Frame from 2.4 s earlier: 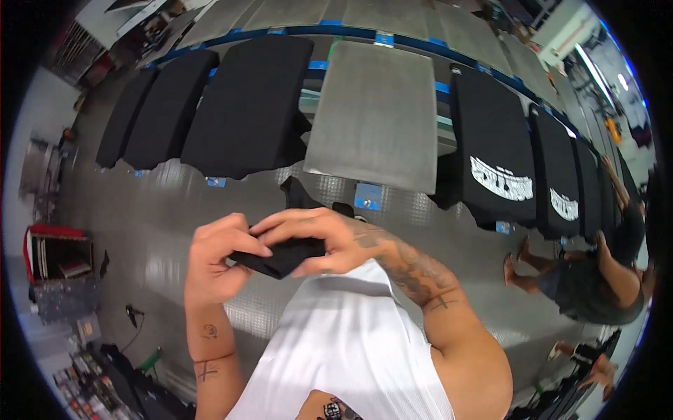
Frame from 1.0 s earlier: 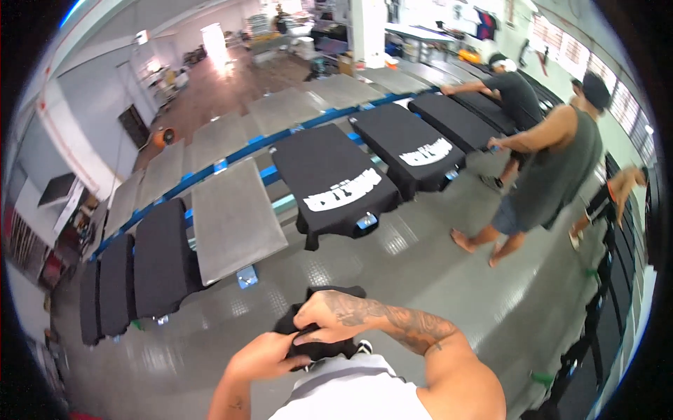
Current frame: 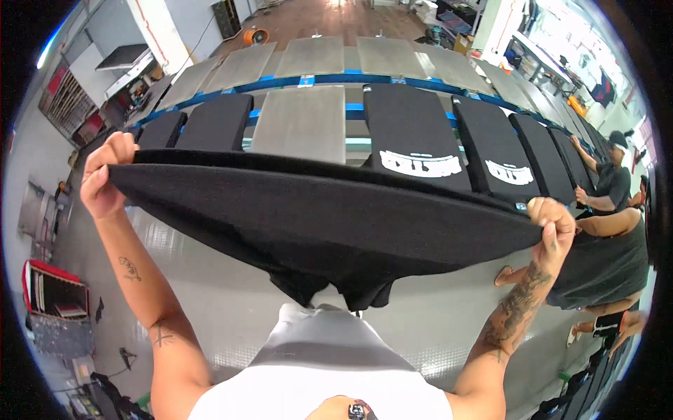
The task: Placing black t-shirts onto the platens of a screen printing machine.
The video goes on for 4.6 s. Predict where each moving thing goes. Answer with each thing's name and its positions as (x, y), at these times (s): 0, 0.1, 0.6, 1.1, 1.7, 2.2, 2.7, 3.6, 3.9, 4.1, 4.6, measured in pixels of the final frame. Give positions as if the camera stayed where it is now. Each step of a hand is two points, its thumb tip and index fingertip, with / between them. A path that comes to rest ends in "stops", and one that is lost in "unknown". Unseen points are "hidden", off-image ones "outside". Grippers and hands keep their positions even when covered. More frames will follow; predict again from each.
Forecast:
plain black t-shirt: (328, 223) (286, 200) (292, 238) (294, 164) (311, 139) (307, 139) (306, 147) (298, 144) (302, 143) (300, 140) (307, 144)
left hand: (101, 172)/(110, 178) (98, 180)/(106, 183) (231, 247)/(230, 242) (237, 132)/(237, 135) (274, 99)/(273, 106) (275, 94)/(273, 101) (270, 95)/(264, 98) (240, 194)/(241, 201) (244, 196)/(245, 201) (235, 198)/(233, 202) (268, 100)/(272, 104)
right hand: (551, 226)/(543, 225) (539, 204)/(534, 197) (367, 233)/(369, 227) (366, 132)/(367, 135) (357, 91)/(361, 97) (349, 90)/(356, 97) (358, 82)/(362, 83) (375, 187)/(372, 194) (365, 192)/(369, 201) (365, 189)/(371, 200) (355, 94)/(353, 99)

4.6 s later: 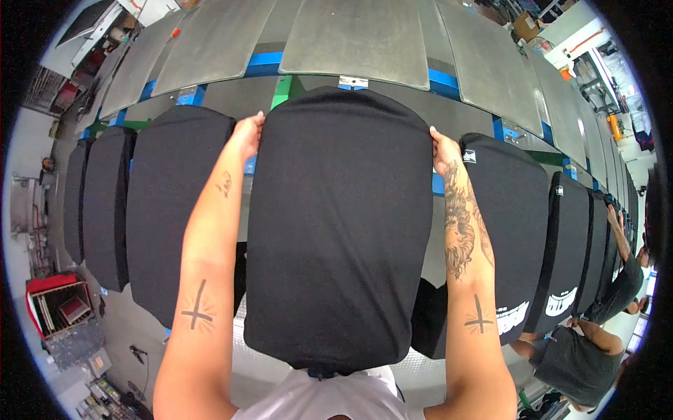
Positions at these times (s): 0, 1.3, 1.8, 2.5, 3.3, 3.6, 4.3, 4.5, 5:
plain black t-shirt: (339, 223) (335, 229) (342, 235) (332, 239) (331, 237) (340, 245) (335, 232) (335, 232) (348, 212)
left hand: (264, 112)/(272, 119) (230, 299)/(229, 298) (231, 293)/(241, 287) (236, 293)/(238, 294) (235, 293)/(242, 292) (226, 300)/(231, 296) (241, 291)/(241, 288) (239, 186)/(243, 184) (251, 87)/(249, 89)
right hand: (431, 127)/(424, 132) (415, 309)/(404, 306) (437, 316)/(429, 304) (444, 307)/(437, 305) (421, 314)/(416, 315) (436, 320)/(431, 320) (431, 298)/(431, 297) (437, 195)/(434, 198) (448, 123)/(448, 127)

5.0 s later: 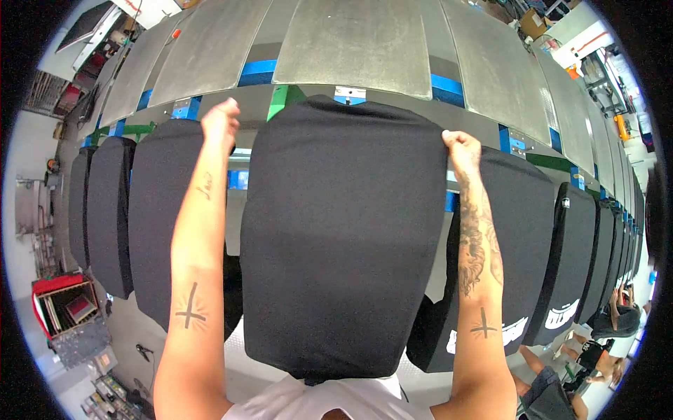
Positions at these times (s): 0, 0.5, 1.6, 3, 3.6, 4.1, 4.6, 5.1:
plain black t-shirt: (336, 231) (323, 232) (331, 236) (323, 258) (322, 269) (326, 265) (325, 259) (332, 248)
left hand: (234, 101)/(233, 103) (245, 126)/(244, 130) (231, 303)/(247, 299) (250, 327)/(248, 323) (244, 323)/(246, 325) (246, 328)/(245, 324) (243, 320)/(249, 321) (244, 320)/(252, 320)
right hand: (443, 132)/(442, 136) (423, 136)/(424, 142) (412, 319)/(397, 310) (394, 341)/(398, 335) (400, 341)/(398, 341) (394, 348)/(398, 342) (398, 344)/(395, 344) (400, 334)/(393, 333)

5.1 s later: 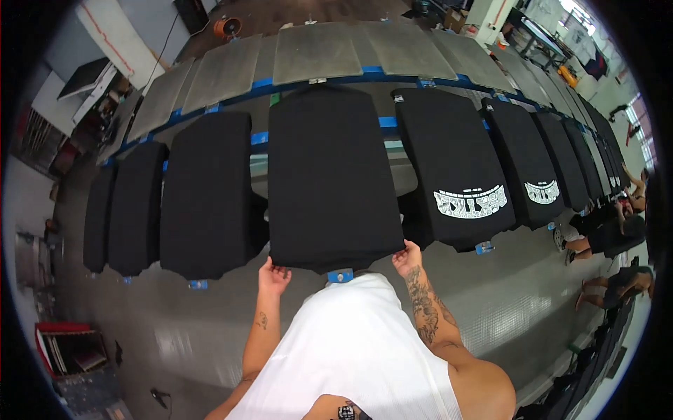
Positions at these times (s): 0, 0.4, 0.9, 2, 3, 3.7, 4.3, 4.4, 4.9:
plain black t-shirt: (330, 176) (330, 181) (329, 181) (330, 174) (327, 164) (325, 163) (329, 167) (325, 165) (325, 157)
left hand: (267, 255)/(275, 257) (251, 244)/(260, 243) (247, 256)/(247, 258) (272, 207)/(280, 213) (269, 111)/(275, 116) (268, 110)/(267, 116) (263, 149)/(269, 153) (265, 174)/(271, 178) (263, 184)/(262, 185)
right hand: (406, 237)/(401, 241) (421, 228)/(413, 226) (430, 230)/(428, 230) (396, 188)/(392, 197) (373, 98)/(368, 103) (374, 100)/(376, 104) (390, 130)/(387, 136) (386, 153)/(381, 158) (399, 162)/(398, 164)

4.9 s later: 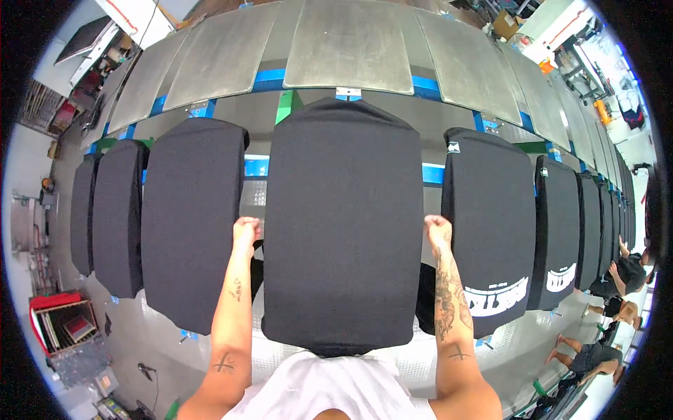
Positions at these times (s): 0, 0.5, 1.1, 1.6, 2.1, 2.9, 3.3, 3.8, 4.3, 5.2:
plain black t-shirt: (343, 220) (343, 220) (337, 209) (336, 211) (340, 220) (336, 240) (338, 230) (338, 232) (335, 234) (342, 228)
left hand: (256, 219)/(255, 220) (251, 169)/(271, 177) (267, 123)/(269, 126) (263, 121)/(260, 123) (259, 187)/(254, 185) (262, 317)/(262, 321) (255, 291)/(268, 287) (235, 299)/(240, 296) (243, 303)/(246, 307) (266, 253)/(275, 257)
right hand: (427, 218)/(424, 219) (424, 163)/(399, 171) (409, 128)/(411, 133) (412, 122)/(412, 128) (425, 202)/(430, 197) (413, 317)/(413, 321) (419, 292)/(406, 291) (433, 298)/(430, 297) (440, 297)/(434, 296) (415, 250)/(406, 251)

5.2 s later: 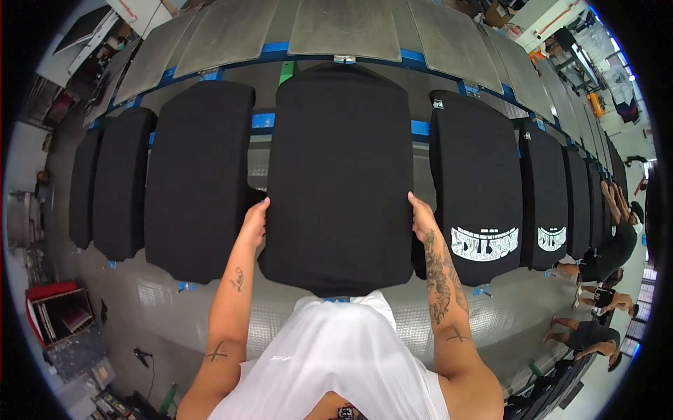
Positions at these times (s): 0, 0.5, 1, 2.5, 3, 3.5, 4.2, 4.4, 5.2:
plain black t-shirt: (340, 176) (333, 166) (336, 163) (336, 181) (332, 176) (335, 183) (339, 185) (338, 182) (344, 185)
left hand: (268, 197)/(277, 204) (258, 111)/(277, 121) (272, 84)/(281, 89) (336, 297)/(336, 283) (333, 247)/(330, 247) (321, 297)/(318, 285) (261, 261)/(268, 264) (252, 256)/(257, 259) (238, 246)/(244, 246)
right hand: (408, 195)/(400, 199) (410, 112)/(389, 123) (400, 85)/(391, 93) (349, 290)/(349, 282) (350, 253)/(351, 253) (364, 293)/(364, 285) (404, 267)/(401, 269) (410, 257)/(406, 259) (425, 251)/(421, 250)

